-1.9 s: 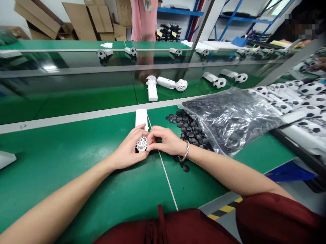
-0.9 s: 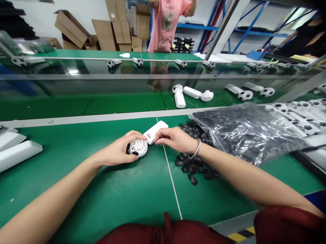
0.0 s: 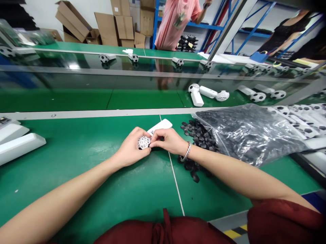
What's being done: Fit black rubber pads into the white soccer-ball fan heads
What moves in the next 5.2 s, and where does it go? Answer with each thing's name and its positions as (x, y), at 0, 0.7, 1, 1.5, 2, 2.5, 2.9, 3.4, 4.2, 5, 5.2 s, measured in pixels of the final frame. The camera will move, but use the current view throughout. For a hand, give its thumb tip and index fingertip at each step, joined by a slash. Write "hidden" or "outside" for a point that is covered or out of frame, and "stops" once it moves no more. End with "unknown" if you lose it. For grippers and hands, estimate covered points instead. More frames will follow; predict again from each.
white soccer-ball handheld fan: (154, 134) (177, 88) (177, 87) (189, 94) stops
white soccer-ball handheld fan: (214, 94) (214, 94) (220, 94) (241, 85) (164, 129) (144, 142) (145, 144) (144, 148) (142, 147) (140, 138) (140, 138)
black rubber pad: hidden hidden hidden hidden hidden (187, 130) (179, 135) (163, 151) (163, 149) (151, 148) (151, 148)
left hand: (150, 147)/(151, 138) (166, 99)/(156, 88) (167, 105)/(159, 92) (174, 107)/(169, 92) unknown
right hand: (151, 146)/(155, 144) (252, 86)/(256, 81) (238, 91)/(241, 88) (249, 90)/(260, 83) (202, 127)/(195, 125) (188, 134)/(189, 133) (181, 137)/(178, 135) (168, 151)/(162, 151) (167, 142)/(167, 134) (169, 150)/(168, 150) (164, 151)/(165, 150)

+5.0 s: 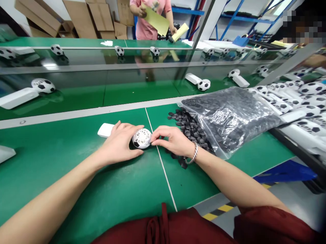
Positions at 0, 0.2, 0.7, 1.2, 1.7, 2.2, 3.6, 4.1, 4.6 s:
white soccer-ball handheld fan: (127, 135) (126, 135) (130, 134) (133, 130) (134, 130) (138, 129) (136, 138) stops
black rubber pad: (151, 143) (147, 144) (148, 146) (140, 147) hidden hidden hidden hidden hidden
black rubber pad: hidden hidden hidden (161, 125) (146, 145) (143, 147) hidden hidden hidden
black rubber pad: hidden hidden hidden hidden hidden hidden (141, 143) (136, 150) (136, 147)
left hand: (142, 149)/(144, 128) (150, 148)/(144, 129) (148, 150)/(147, 131) (147, 149)/(149, 132) (148, 149)/(149, 138) (143, 149)/(148, 137) (130, 155)/(138, 137) (133, 155)/(138, 137) (138, 149)/(139, 138)
right hand: (152, 143)/(152, 142) (148, 144)/(149, 143) (163, 121)/(163, 120) (163, 125)/(160, 124) (147, 146)/(149, 145) (163, 115)/(163, 114) (144, 143)/(140, 144) (142, 148)/(136, 152) (138, 146)/(138, 144)

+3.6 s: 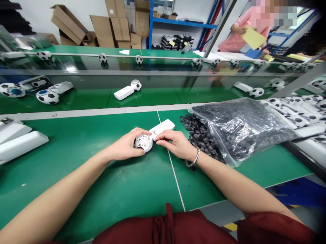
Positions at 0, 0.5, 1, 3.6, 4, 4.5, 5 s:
white soccer-ball handheld fan: (153, 136) (154, 135) (154, 135) (154, 89) stops
white soccer-ball handheld fan: hidden hidden hidden (109, 89) (123, 139) (141, 148) (141, 148)
black rubber pad: (155, 141) (150, 147) (151, 144) hidden hidden hidden hidden
black rubber pad: hidden hidden hidden hidden (179, 143) (168, 143) (157, 149)
left hand: (144, 151)/(152, 136) (147, 151)/(152, 136) (152, 146)/(153, 137) (111, 98)/(108, 90) (117, 157)/(131, 137) (156, 152)/(151, 133) (157, 151)/(153, 131)
right hand: (158, 142)/(154, 142) (157, 146)/(150, 148) (153, 144)/(153, 142) unknown

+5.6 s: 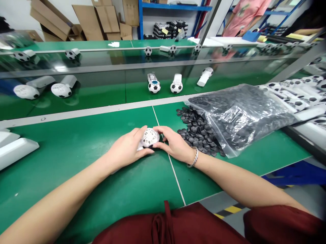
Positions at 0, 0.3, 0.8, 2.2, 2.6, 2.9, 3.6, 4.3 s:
white soccer-ball handheld fan: (139, 144) (139, 144) (136, 147) (135, 134) (135, 134) (135, 135) (139, 132) (139, 130)
black rubber pad: hidden hidden hidden (170, 137) (182, 193) stops
black rubber pad: (151, 146) (150, 144) (150, 143) (144, 144) hidden hidden hidden hidden
black rubber pad: hidden hidden hidden hidden hidden (180, 143) (163, 142) (151, 144)
left hand: (153, 149)/(148, 127) (153, 146)/(147, 129) (154, 146)/(144, 135) (137, 139)/(153, 127) (138, 139)/(152, 127) (138, 140)/(152, 128) (144, 147)/(154, 128) (156, 147)/(153, 129)
right hand: (153, 145)/(151, 131) (153, 144)/(151, 130) (154, 145)/(150, 130) (172, 137)/(165, 137) (185, 135)/(180, 136) (183, 144)/(179, 142) (166, 142)/(163, 143) (152, 146)/(150, 129)

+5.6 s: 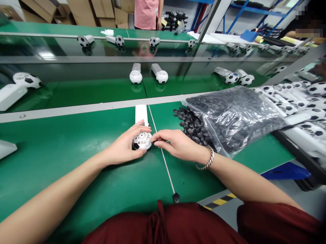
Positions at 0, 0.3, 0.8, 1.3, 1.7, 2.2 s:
white soccer-ball handheld fan: (142, 128) (142, 128) (143, 127) (143, 126) (143, 128) (133, 126)
black rubber pad: (153, 142) (149, 146) (147, 147) (147, 144) (146, 145) hidden
left hand: (144, 149)/(152, 133) (150, 151)/(153, 132) (150, 148)/(153, 134) (148, 146)/(153, 134) (148, 146)/(149, 133) (129, 145)/(133, 126)
right hand: (156, 144)/(153, 143) (153, 144)/(153, 146) (148, 145)/(153, 145) (148, 141)/(153, 141) (177, 116)/(175, 118) (151, 127)/(148, 128)

